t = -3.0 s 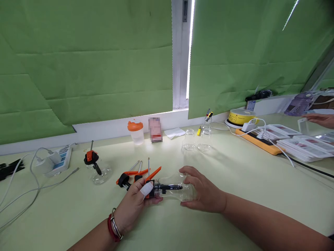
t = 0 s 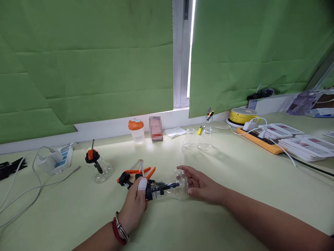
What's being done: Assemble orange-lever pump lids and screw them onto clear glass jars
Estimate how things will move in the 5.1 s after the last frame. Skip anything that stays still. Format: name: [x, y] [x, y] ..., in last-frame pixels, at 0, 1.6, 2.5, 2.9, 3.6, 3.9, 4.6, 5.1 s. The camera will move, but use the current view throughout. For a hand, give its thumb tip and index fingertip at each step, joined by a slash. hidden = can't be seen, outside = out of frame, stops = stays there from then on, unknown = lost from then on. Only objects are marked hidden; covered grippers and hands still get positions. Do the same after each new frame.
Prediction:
left hand: [147, 178]/[149, 189] [147, 177]/[152, 185] [148, 177]/[153, 183] [148, 177]/[153, 181] [147, 176]/[153, 181] [148, 176]/[153, 181] [150, 179]/[155, 185] [147, 177]/[152, 181]
right hand: [190, 192]/[178, 170] [189, 183]/[179, 176] [189, 193]/[177, 173] [189, 187]/[178, 177] [190, 195]/[177, 170] [189, 188]/[178, 183] [190, 187]/[177, 180] [188, 204]/[179, 167]

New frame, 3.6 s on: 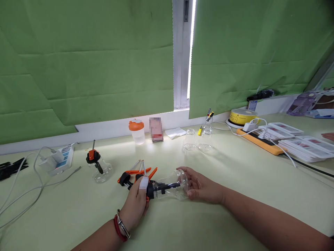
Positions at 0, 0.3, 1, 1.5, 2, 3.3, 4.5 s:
right hand: [190, 195]/[177, 170] [189, 188]/[178, 183] [190, 187]/[177, 180] [188, 204]/[179, 167] [191, 187]/[176, 182] [187, 208]/[177, 170] [189, 202]/[176, 173]

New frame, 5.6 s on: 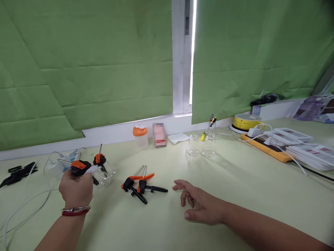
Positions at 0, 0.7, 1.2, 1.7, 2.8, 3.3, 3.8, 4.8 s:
black pump lid with orange lever: [144, 186] [144, 186] [144, 186] [151, 185] [156, 189] [147, 167] [150, 171] [159, 178]
clear glass jar: [208, 146] [208, 146] [208, 146] [208, 146] [217, 139] [196, 150] [194, 167] [180, 178]
right hand: [186, 220]/[176, 182] [185, 216]/[175, 185] [161, 198]/[162, 188] [171, 188]/[170, 187] [210, 148]/[222, 141] [200, 163]/[199, 146] [200, 155]/[195, 157] [189, 172]/[184, 169]

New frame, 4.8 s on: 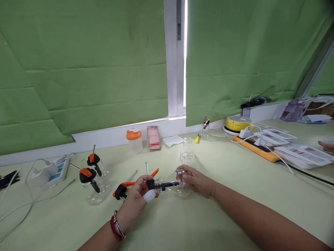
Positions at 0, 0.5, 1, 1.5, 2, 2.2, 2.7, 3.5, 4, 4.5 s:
left hand: [157, 189]/[154, 180] [160, 198]/[158, 179] [161, 196]/[157, 182] [160, 197]/[157, 183] [160, 197]/[157, 182] [158, 195]/[155, 180] [157, 195]/[155, 181] [157, 192]/[154, 180] [159, 196]/[156, 183] [157, 193]/[154, 181]
right hand: [183, 177]/[178, 174] [184, 175]/[178, 172] [183, 182]/[176, 171] [185, 192]/[177, 169] [184, 168]/[178, 171] [185, 180]/[177, 167] [182, 175]/[177, 176] [184, 183]/[176, 165] [182, 172]/[176, 177] [183, 182]/[176, 169]

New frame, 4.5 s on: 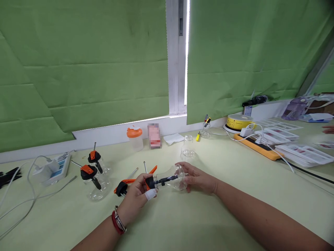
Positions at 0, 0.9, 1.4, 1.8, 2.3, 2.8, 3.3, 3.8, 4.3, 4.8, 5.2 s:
right hand: [184, 179]/[176, 167] [182, 172]/[178, 176] [183, 180]/[175, 165] [184, 168]/[175, 173] [182, 172]/[175, 174] [182, 177]/[175, 169] [183, 179]/[175, 162] [183, 182]/[175, 167] [182, 170]/[177, 176] [181, 182]/[174, 164] [183, 167]/[174, 173]

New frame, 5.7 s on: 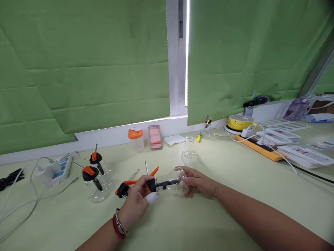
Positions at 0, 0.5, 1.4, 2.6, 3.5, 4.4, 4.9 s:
black pump lid with orange lever: [152, 185] [147, 176] [118, 157] stops
clear glass jar: [174, 181] [166, 178] [127, 172] stops
black pump lid with orange lever: [123, 190] [123, 190] [123, 190] [151, 181] [148, 173] [155, 177] [154, 177]
clear glass jar: [189, 149] [189, 149] [189, 149] [187, 152] [183, 163] [174, 174] [173, 174]
left hand: [160, 194]/[157, 180] [149, 181]/[149, 167] [121, 160]/[119, 150] [154, 191]/[156, 179] [152, 178]/[150, 166] [159, 186]/[158, 171] [159, 186]/[158, 171]
right hand: [182, 179]/[175, 171] [179, 178]/[171, 173] [178, 181]/[171, 179] [185, 162]/[189, 148] [192, 172]/[183, 155] [181, 186]/[171, 165] [178, 171]/[174, 162]

